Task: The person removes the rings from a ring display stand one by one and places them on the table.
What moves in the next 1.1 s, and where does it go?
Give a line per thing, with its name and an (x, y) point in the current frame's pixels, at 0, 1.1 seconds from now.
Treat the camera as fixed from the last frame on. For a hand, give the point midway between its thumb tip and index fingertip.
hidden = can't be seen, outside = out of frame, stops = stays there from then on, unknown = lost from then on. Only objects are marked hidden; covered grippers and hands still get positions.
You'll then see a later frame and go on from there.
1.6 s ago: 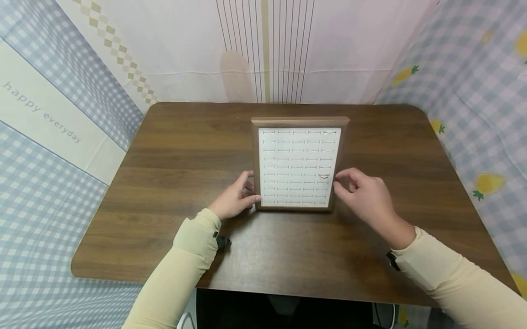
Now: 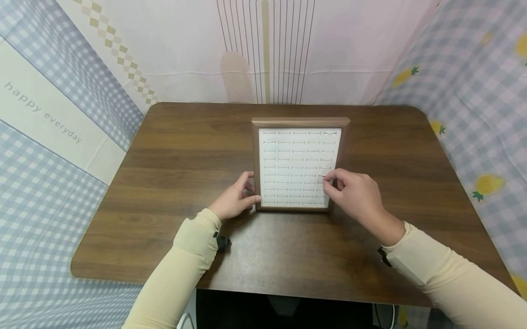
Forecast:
small metal ring: (324, 178) (354, 173)
right hand: (328, 182) (354, 177)

